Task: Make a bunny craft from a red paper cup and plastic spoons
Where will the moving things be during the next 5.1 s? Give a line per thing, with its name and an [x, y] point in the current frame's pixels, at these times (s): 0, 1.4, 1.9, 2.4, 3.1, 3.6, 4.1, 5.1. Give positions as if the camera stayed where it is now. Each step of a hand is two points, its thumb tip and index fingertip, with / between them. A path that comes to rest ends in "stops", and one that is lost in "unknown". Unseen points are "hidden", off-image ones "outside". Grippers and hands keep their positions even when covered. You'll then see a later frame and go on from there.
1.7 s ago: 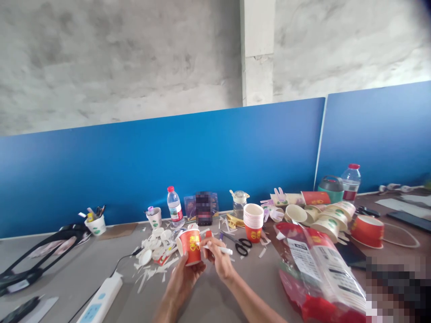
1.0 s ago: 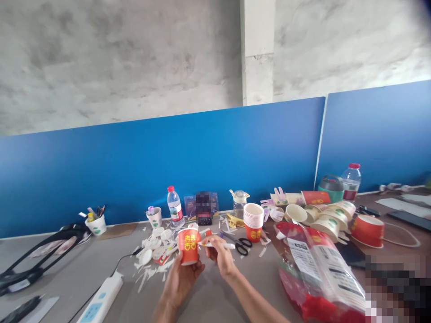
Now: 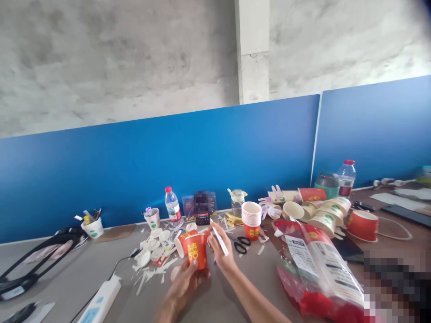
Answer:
left hand: [198, 258]/[200, 257] [190, 254]/[196, 255] [186, 256]/[198, 253] [192, 261]/[205, 260] [194, 255]/[197, 254] [194, 254]/[197, 254] stops
right hand: [210, 235]/[208, 229] [211, 233]/[207, 241] [214, 230]/[210, 238] [207, 236]/[205, 230] [210, 233]/[206, 244] [209, 235]/[204, 243] [217, 227]/[212, 232] [208, 235]/[204, 243]

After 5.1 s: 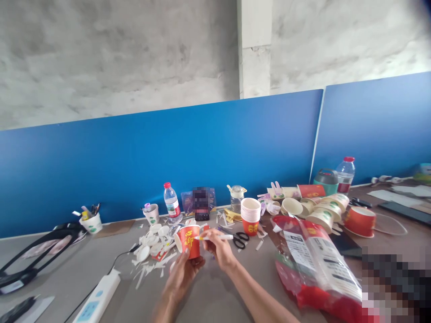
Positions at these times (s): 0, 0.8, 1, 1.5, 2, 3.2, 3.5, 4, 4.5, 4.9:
white marker with yellow tip: [215, 238] [217, 236] [219, 234] [217, 233] [218, 235] [218, 235] [217, 237] [218, 228] [221, 229] [216, 235]
left hand: [192, 247]/[195, 249] [191, 246]/[194, 250] [190, 246]/[195, 249] [196, 253]/[203, 254] [197, 248]/[197, 251] [190, 246]/[194, 247] [188, 247]/[194, 247] [188, 252]/[200, 251] [200, 254]/[202, 255] [193, 249]/[197, 252]
right hand: [207, 231]/[204, 239] [209, 231]/[207, 238] [212, 226]/[209, 234] [206, 231]/[205, 227] [211, 228]/[206, 235] [211, 230]/[207, 235] [210, 232]/[205, 237] [210, 228]/[209, 220] [211, 227]/[210, 223] [208, 229]/[205, 238]

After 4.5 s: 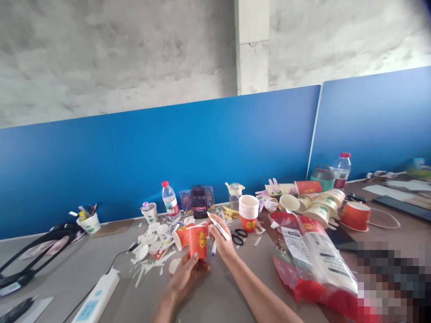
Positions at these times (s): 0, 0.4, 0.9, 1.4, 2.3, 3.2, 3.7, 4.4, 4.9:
red paper cup with gold characters: [198, 242] [189, 239] [188, 238] [187, 237] [197, 245] [189, 240] [188, 240] [186, 242] [198, 244]
white marker with yellow tip: [219, 227] [215, 233] [216, 232] [216, 232] [217, 229] [213, 234] [217, 230] stops
left hand: [199, 252]/[201, 253] [191, 247]/[195, 250] [190, 245]/[194, 248] [187, 245]/[195, 244] [192, 251]/[201, 252] [192, 245]/[195, 247] [188, 244]/[194, 248] [182, 249]/[197, 246] [194, 251]/[201, 252]
right hand: [209, 225]/[208, 221] [207, 227]/[204, 236] [208, 226]/[207, 234] [208, 226]/[206, 233] [206, 228]/[205, 222] [206, 228]/[204, 237] [211, 226]/[208, 232] [214, 221]/[209, 224] [206, 228]/[206, 223]

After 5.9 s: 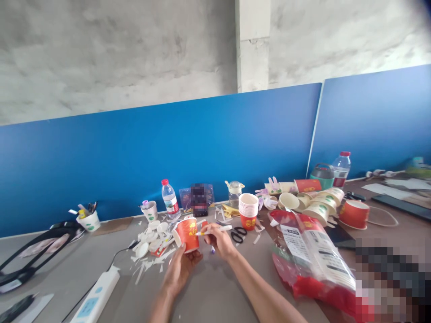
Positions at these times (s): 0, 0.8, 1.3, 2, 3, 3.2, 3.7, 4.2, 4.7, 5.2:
red paper cup with gold characters: [189, 235] [187, 235] [195, 241] [189, 236] [187, 234] [187, 234] [187, 236] [200, 239] [189, 233] [188, 232]
white marker with yellow tip: [214, 231] [216, 230] [215, 226] [216, 228] [219, 227] [214, 230] [220, 223] [217, 226] [213, 230] [213, 231]
left hand: [189, 241]/[192, 245] [185, 241]/[191, 243] [189, 246]/[202, 249] [191, 243]/[194, 246] [187, 243]/[193, 241] [186, 243]/[193, 241] [183, 244]/[198, 244] [197, 249]/[200, 250] [190, 241]/[193, 244] [188, 241]/[193, 244]
right hand: [207, 227]/[204, 233] [208, 227]/[206, 233] [207, 226]/[205, 219] [212, 222]/[206, 228] [213, 222]/[209, 228] [208, 226]/[205, 231] [214, 219]/[210, 220] [205, 228]/[207, 220] [207, 226]/[205, 233] [206, 228]/[206, 235]

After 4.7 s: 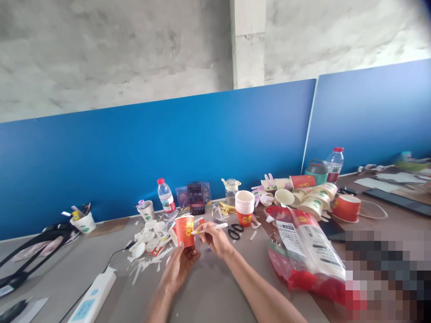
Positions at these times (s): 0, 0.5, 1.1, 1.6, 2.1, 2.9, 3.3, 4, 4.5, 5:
white marker with yellow tip: [209, 229] [210, 229] [211, 229] [213, 221] [217, 220] [211, 229] [217, 218] [216, 224] [209, 231] [212, 229]
left hand: [188, 239]/[190, 243] [185, 240]/[190, 243] [181, 238]/[194, 241] [182, 243]/[202, 249] [190, 243]/[192, 245] [186, 239]/[188, 242] [185, 242]/[195, 243] [188, 242]/[191, 244] [186, 240]/[190, 243] [185, 240]/[189, 240]
right hand: [204, 225]/[202, 232] [203, 227]/[203, 234] [203, 226]/[202, 232] [205, 224]/[204, 215] [210, 218]/[207, 216] [204, 227]/[202, 233] [209, 219]/[207, 214] [209, 219]/[203, 223] [202, 229]/[200, 236] [205, 227]/[201, 231]

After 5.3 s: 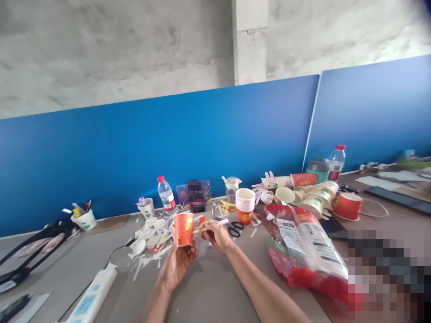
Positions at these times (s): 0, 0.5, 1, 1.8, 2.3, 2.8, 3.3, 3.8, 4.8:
red paper cup with gold characters: [185, 229] [190, 234] [192, 231] [185, 227] [184, 225] [185, 226] [194, 231] [192, 229] [185, 227]
white marker with yellow tip: [211, 226] [211, 219] [217, 217] [208, 228] [210, 227] [212, 224] [212, 221] [220, 217] [214, 224]
left hand: [182, 238]/[189, 237] [184, 241]/[198, 242] [192, 240]/[192, 244] [186, 237]/[188, 239] [181, 234]/[191, 237] [179, 234]/[195, 239] [187, 239]/[202, 246] [191, 239]/[195, 244] [183, 236]/[191, 239]
right hand: [204, 225]/[201, 230] [203, 223]/[203, 212] [209, 217]/[206, 211] [202, 227]/[198, 233] [204, 225]/[200, 229] [207, 223]/[203, 227] [203, 221]/[203, 213] [212, 213]/[208, 211] [209, 220]/[204, 225]

